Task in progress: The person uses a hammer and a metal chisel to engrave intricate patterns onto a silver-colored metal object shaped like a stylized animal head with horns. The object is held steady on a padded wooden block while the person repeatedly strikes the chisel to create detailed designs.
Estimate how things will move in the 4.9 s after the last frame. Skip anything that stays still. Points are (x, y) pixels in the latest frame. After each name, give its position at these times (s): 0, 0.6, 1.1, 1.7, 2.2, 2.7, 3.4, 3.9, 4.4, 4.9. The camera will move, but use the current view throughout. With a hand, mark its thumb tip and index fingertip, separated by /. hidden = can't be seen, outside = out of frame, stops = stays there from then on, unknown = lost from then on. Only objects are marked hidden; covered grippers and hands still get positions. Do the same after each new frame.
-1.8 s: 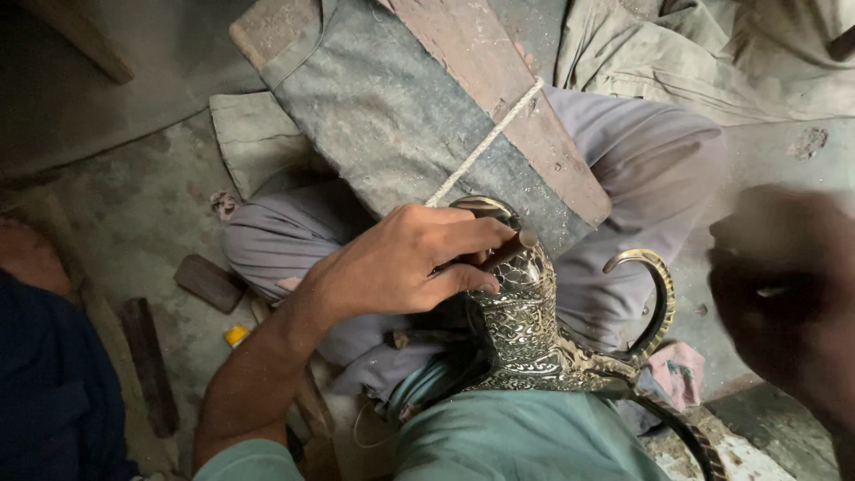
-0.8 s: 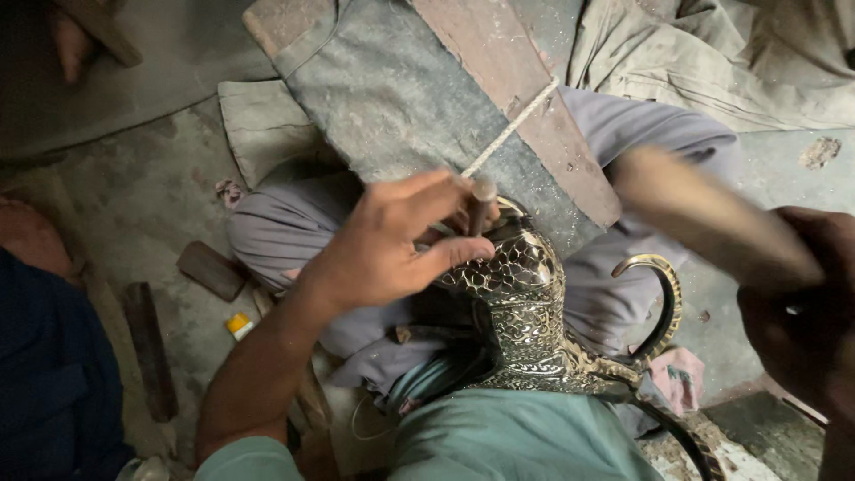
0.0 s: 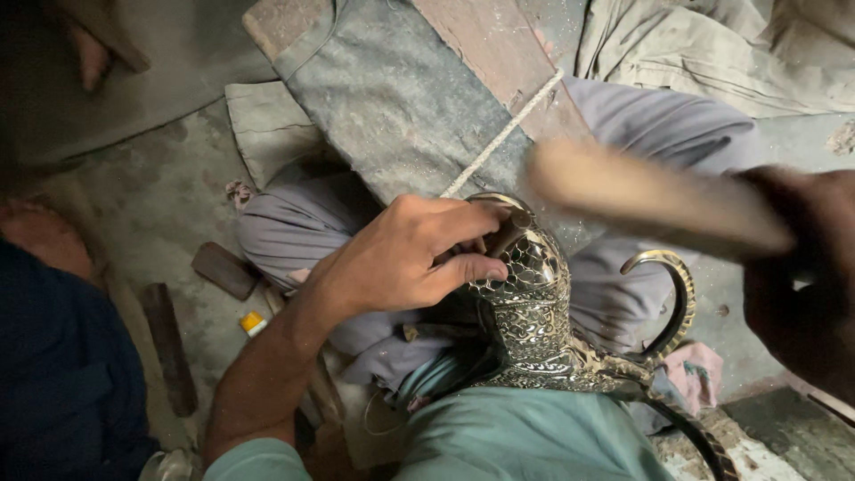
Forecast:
metal chisel: (508, 234) (513, 232) (511, 237) (511, 236) (515, 238) (526, 234) (530, 235) (520, 227) (528, 236) (512, 240)
wooden striking stick (mallet): (668, 200) (687, 206) (628, 222) (757, 197) (755, 208) (772, 212) (684, 230) (724, 240) (823, 279) (703, 229)
left hand: (504, 278)/(497, 236) (507, 277)/(507, 231) (506, 276)/(508, 231) (507, 277)/(504, 234) (505, 276)/(514, 233) (513, 275)/(537, 224) (519, 271)/(545, 222) (513, 260)/(534, 215) (512, 263)/(530, 221) (511, 270)/(523, 219)
right hand: (750, 238)/(722, 198) (708, 249)/(720, 186) (734, 261)/(720, 203) (710, 276)/(734, 221) (742, 264)/(727, 212) (742, 250)/(752, 210) (750, 272)/(755, 245) (772, 271)/(782, 262) (791, 263)/(793, 250) (770, 250)/(761, 238)

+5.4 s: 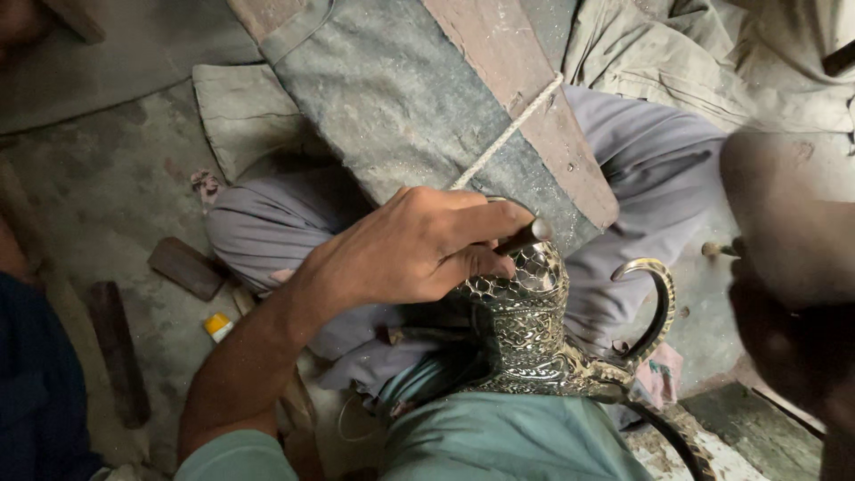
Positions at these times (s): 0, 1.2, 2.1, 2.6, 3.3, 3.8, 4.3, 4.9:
metal chisel: (522, 238) (505, 220) (503, 216) (501, 217) (478, 212) (297, 310) (419, 284) (542, 251)
wooden striking stick (mallet): (788, 220) (747, 145) (625, 132) (732, 141) (572, 192) (742, 163) (736, 157) (799, 171)
left hand: (512, 274)/(531, 229) (504, 263)/(510, 213) (502, 259)/(511, 216) (499, 258)/(509, 211) (479, 244)/(478, 220) (328, 318)/(307, 296) (460, 297)/(436, 266) (550, 287)/(546, 233)
right hand: (729, 271)/(726, 246) (659, 247)/(681, 202) (655, 215)/(681, 167) (647, 202)/(667, 177) (671, 260)/(685, 214) (664, 225)/(680, 209) (665, 225)/(675, 209) (812, 256)/outside

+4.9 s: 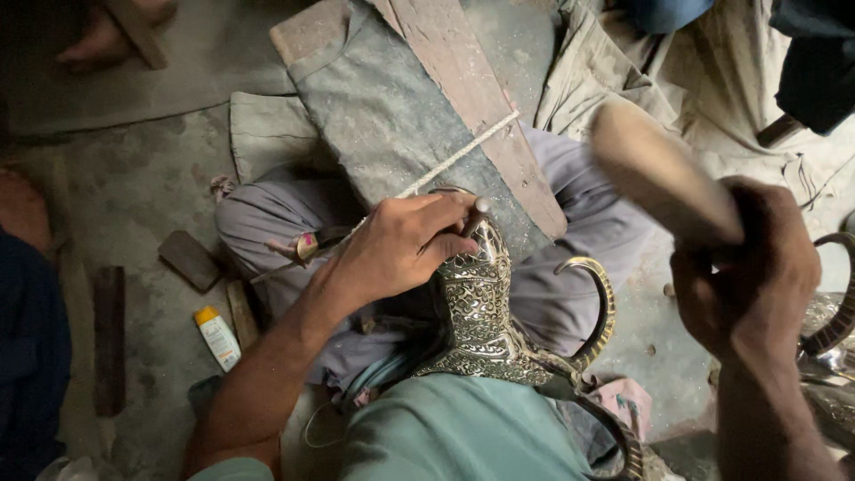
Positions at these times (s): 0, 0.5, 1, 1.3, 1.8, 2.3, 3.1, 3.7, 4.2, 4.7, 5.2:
metal chisel: (473, 219) (475, 226) (472, 234) (478, 233) (482, 236) (470, 238) (460, 211) (439, 194) (461, 196) stops
wooden striking stick (mallet): (668, 176) (681, 203) (587, 226) (689, 234) (695, 271) (591, 252) (560, 169) (638, 217) (678, 142) (570, 174) (568, 173)
left hand: (479, 249)/(476, 205) (479, 253)/(474, 211) (479, 255)/(488, 208) (473, 255)/(488, 217) (474, 256)/(493, 219) (477, 252)/(482, 213) (472, 236)/(455, 214) (462, 223)/(452, 195) (470, 227)/(465, 187) (466, 227)/(456, 200) (465, 232)/(463, 195)
right hand: (683, 241)/(729, 202) (666, 246)/(694, 183) (674, 263)/(692, 211) (679, 282)/(669, 236) (655, 267)/(700, 237) (677, 294)/(678, 238) (659, 177)/(627, 120) (672, 230)/(652, 174) (659, 197)/(630, 143) (657, 197)/(638, 130) (646, 198)/(652, 135)

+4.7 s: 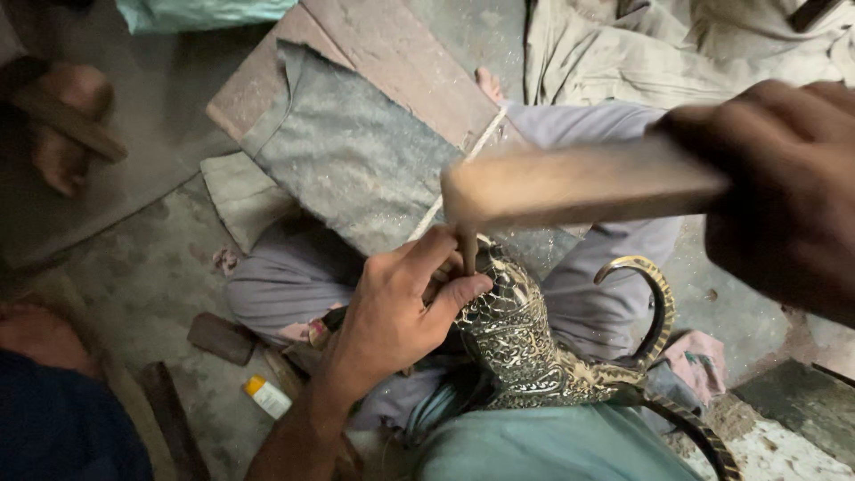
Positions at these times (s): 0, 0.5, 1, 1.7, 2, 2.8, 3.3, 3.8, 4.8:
metal chisel: (468, 247) (468, 252) (479, 250) (497, 239) (435, 214) (429, 225) (452, 218) (509, 223) (521, 244)
wooden striking stick (mallet): (594, 183) (593, 189) (659, 172) (648, 170) (652, 154) (465, 45) (539, 77) (842, 143) (679, 189)
left hand: (488, 282)/(467, 250) (488, 287)/(474, 246) (491, 287)/(477, 235) (502, 276)/(498, 230) (470, 244)/(450, 214) (464, 254)/(429, 242) (478, 259)/(448, 226) (498, 272)/(510, 200) (500, 280)/(524, 234)
right hand: (714, 188)/(674, 116) (704, 201)/(697, 125) (742, 196)/(710, 151) (724, 181)/(691, 135) (719, 152)/(678, 104) (629, 59)/(535, 10) (683, 85)/(624, 57) (763, 277)/(796, 241) (685, 275)/(711, 234)

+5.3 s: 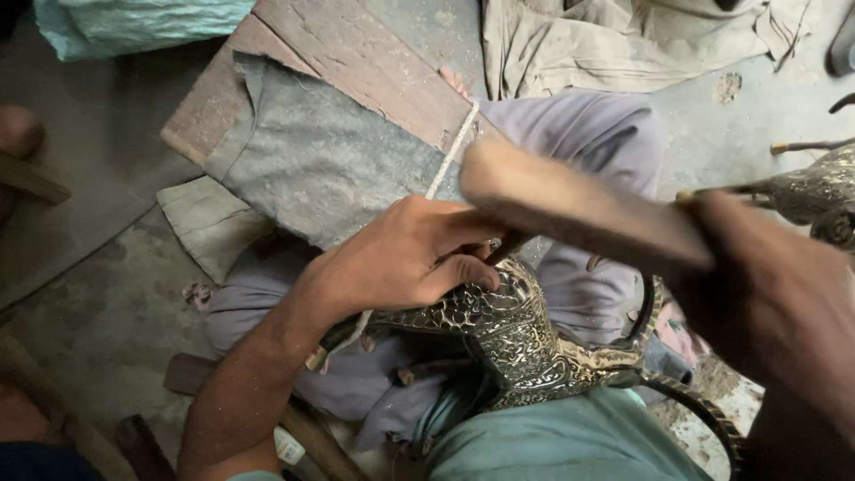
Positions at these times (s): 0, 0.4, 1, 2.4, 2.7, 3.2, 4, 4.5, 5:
metal chisel: (505, 247) (510, 243) (499, 282) (511, 240) (511, 241) (516, 244) (545, 303) (352, 290) (338, 350)
wooden striking stick (mallet): (590, 211) (620, 214) (609, 267) (674, 158) (743, 131) (710, 171) (786, 296) (724, 224) (728, 181)
left hand: (504, 281)/(513, 230) (493, 281)/(509, 237) (465, 275)/(506, 267) (511, 280)/(506, 231) (507, 281)/(509, 232) (505, 283)/(519, 233) (492, 289)/(542, 284) (386, 301)/(363, 277) (372, 347)/(349, 334)
right hand: (681, 261)/(700, 204) (659, 276)/(682, 229) (673, 302)/(697, 271) (709, 239)/(699, 175) (701, 234)/(713, 166) (710, 228)/(697, 181) (695, 280)/(720, 252) (684, 285)/(715, 271) (680, 255)/(708, 215)

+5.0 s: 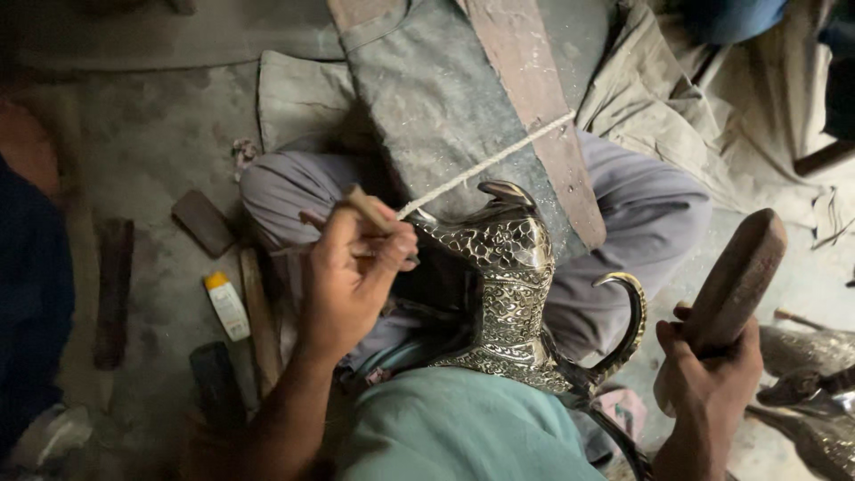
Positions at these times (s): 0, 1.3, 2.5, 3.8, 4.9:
metal chisel: (378, 220) (461, 249) hidden hidden (576, 268)
wooden striking stick (mallet): (735, 283) (419, 212) (410, 286) (528, 253) (721, 323)
left hand: (406, 233)/(392, 216) (488, 251)/(476, 245) (492, 267)/(478, 271) (485, 263)/(470, 253) (552, 282)/(573, 256)
right hand: (665, 326)/(704, 305) (520, 140)/(485, 126) (597, 232)/(565, 195) (690, 304)/(660, 229) (682, 338)/(733, 326)

